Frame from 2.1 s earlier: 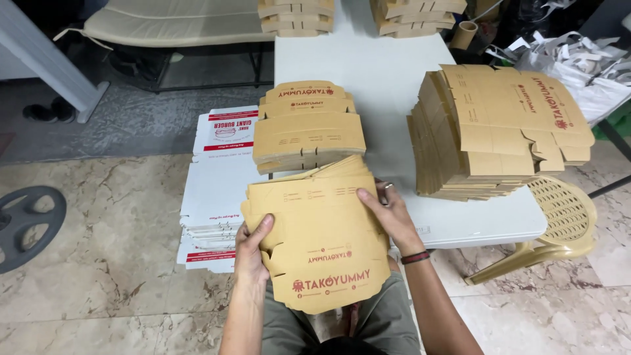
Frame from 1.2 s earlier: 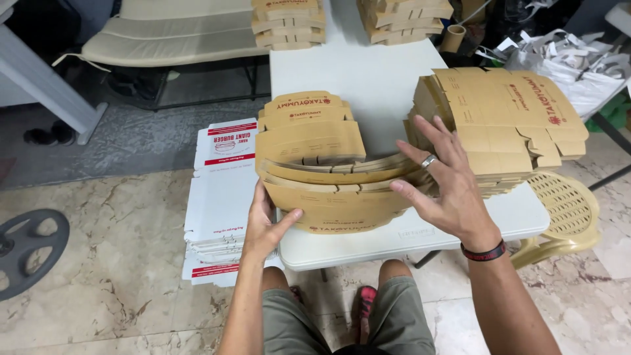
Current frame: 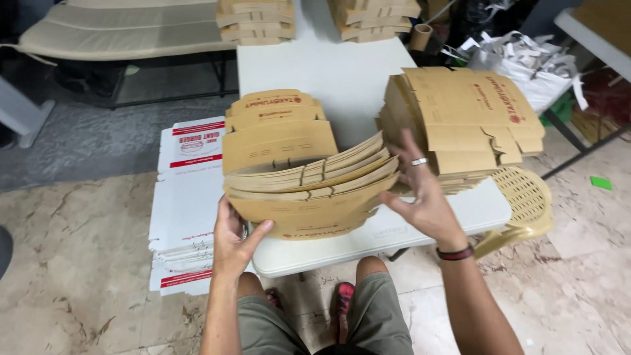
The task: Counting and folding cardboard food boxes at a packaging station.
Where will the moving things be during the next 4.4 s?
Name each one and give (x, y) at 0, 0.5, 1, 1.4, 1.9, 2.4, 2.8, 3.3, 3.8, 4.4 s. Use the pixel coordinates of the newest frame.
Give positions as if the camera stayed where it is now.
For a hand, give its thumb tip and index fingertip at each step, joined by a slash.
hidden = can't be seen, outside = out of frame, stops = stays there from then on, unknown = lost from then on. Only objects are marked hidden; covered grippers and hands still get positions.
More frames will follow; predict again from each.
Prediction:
bundle of brown Takoyummy box blanks: (311, 195) (312, 196) (317, 199) (319, 200) (290, 140) (272, 109) (269, 112) (274, 116) (280, 122) (280, 122)
bundle of brown Takoyummy box blanks: (469, 116) (469, 116) (469, 116) (469, 116) (469, 116) (469, 116) (469, 116) (469, 116) (469, 116) (455, 120)
left hand: (270, 223)/(241, 187) (278, 222)/(243, 184) (278, 220)/(243, 186) (269, 222)/(239, 189) (240, 144)/(227, 130) (230, 105)/(227, 106) (247, 75)/(215, 59) (292, 69)/(265, 88) (324, 63)/(320, 45) (459, 141)/(423, 135)
right hand: (381, 192)/(407, 131) (370, 193)/(411, 132) (372, 191)/(404, 137) (389, 191)/(390, 163) (348, 97)/(351, 103) (316, 79)/(322, 87) (324, 90)/(323, 92) (260, 165)/(267, 171) (424, 215)/(419, 225) (494, 103)/(516, 103)

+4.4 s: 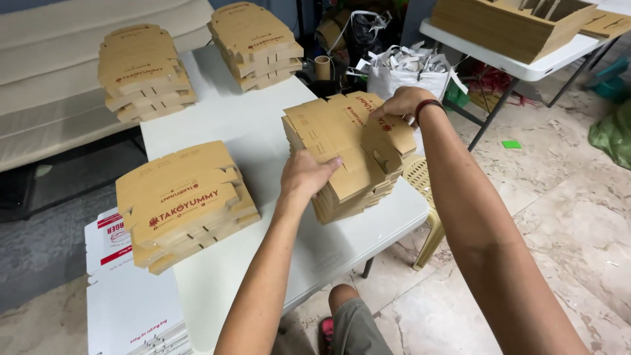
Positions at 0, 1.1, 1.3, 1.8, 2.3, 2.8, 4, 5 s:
bundle of brown Takoyummy box blanks: (350, 138) (348, 134) (349, 135) (350, 136) (350, 135) (353, 119) (248, 262) (235, 283)
left hand: (340, 162)/(315, 163) (337, 163)/(313, 163) (337, 162)/(312, 161) (337, 162)/(310, 159) (336, 162)/(310, 161) (339, 162)/(315, 159) (207, 310)/(154, 287) (202, 303)/(171, 280)
right hand: (368, 118)/(390, 110) (369, 121)/(389, 105) (370, 123)/(390, 108) (371, 119)/(390, 109) (371, 117)/(391, 106) (362, 91)/(364, 98) (257, 253)/(260, 207) (223, 289)/(198, 235)

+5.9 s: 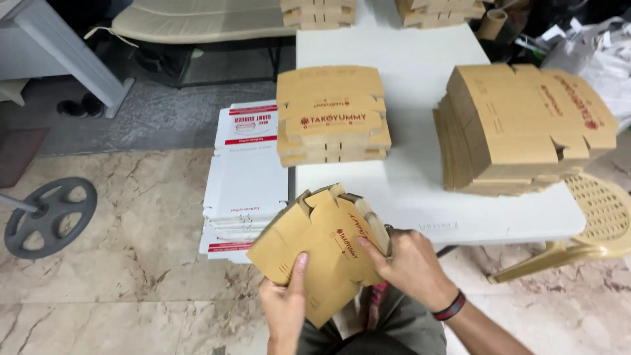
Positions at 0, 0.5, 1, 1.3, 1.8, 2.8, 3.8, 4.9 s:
bundle of brown Takoyummy box blanks: (320, 251) (304, 336) (319, 348) outside (307, 349) outside outside (291, 354)
left hand: (303, 258)/(306, 266) (268, 331)/(264, 300) (273, 332)/(271, 315) (273, 297)/(269, 287) (254, 286)/(269, 294) (224, 318)/(239, 348) (221, 320)/(237, 349) (208, 326)/(227, 352)
right hand: (359, 244)/(400, 263) (335, 309)/(337, 254) (309, 311)/(323, 294) (297, 329)/(316, 308) (287, 331)/(305, 307) outside/(330, 348) (334, 346)/(321, 341) (312, 351)/(305, 343)

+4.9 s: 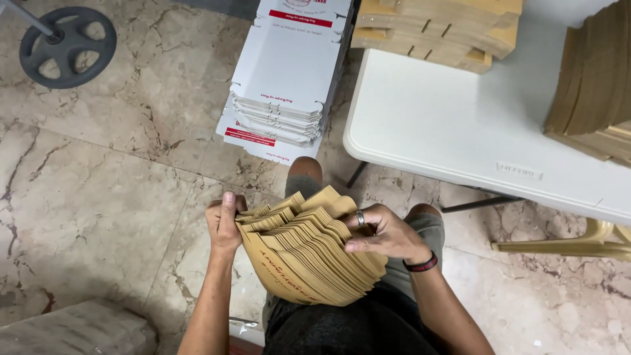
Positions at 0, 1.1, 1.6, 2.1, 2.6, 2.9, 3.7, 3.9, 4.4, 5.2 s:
left hand: (230, 194)/(244, 224) (231, 192)/(246, 222) (231, 193)/(243, 223) (236, 188)/(248, 219) (237, 189)/(250, 219) (237, 190)/(249, 220) (240, 189)/(252, 219) (242, 189)/(253, 217) (241, 191)/(252, 221) (244, 193)/(254, 220)
right hand: (342, 249)/(336, 240) (340, 261)/(323, 232) (341, 261)/(328, 236) (348, 237)/(329, 219) (342, 260)/(329, 230) (344, 260)/(329, 232) (346, 242)/(330, 226) (340, 274)/(329, 228) (339, 271)/(331, 231) (346, 239)/(326, 227)

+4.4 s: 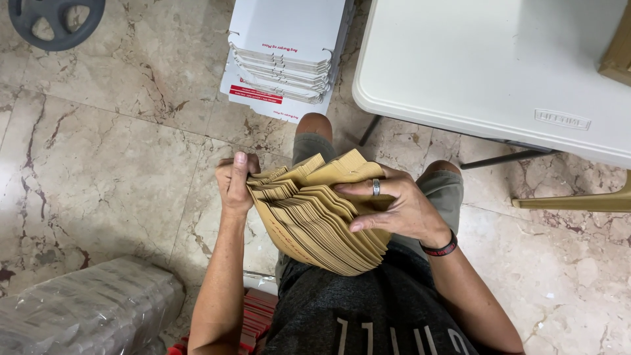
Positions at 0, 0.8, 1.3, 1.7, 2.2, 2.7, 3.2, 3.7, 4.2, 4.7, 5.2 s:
right hand: (348, 236)/(338, 193) (355, 201)/(333, 189) (342, 241)/(328, 189) (345, 240)/(330, 190) (350, 204)/(340, 175) (334, 247)/(322, 188) (340, 240)/(324, 189) (345, 194)/(330, 177) (335, 248)/(321, 194) (337, 242)/(321, 191) (345, 200)/(324, 186)

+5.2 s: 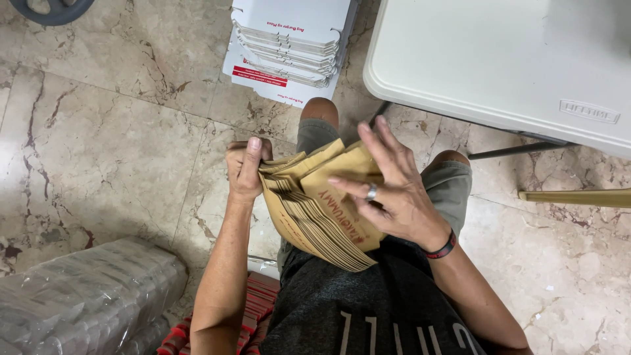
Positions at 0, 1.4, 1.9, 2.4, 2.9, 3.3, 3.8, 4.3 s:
left hand: (256, 140)/(264, 170) (260, 139)/(265, 171) (266, 129)/(268, 164) stops
right hand: (355, 191)/(335, 176) (351, 185)/(333, 174) (337, 227)/(332, 177) (343, 221)/(333, 176) (344, 221)/(333, 177) (346, 208)/(337, 173) (340, 241)/(330, 176) (341, 227)/(333, 180)

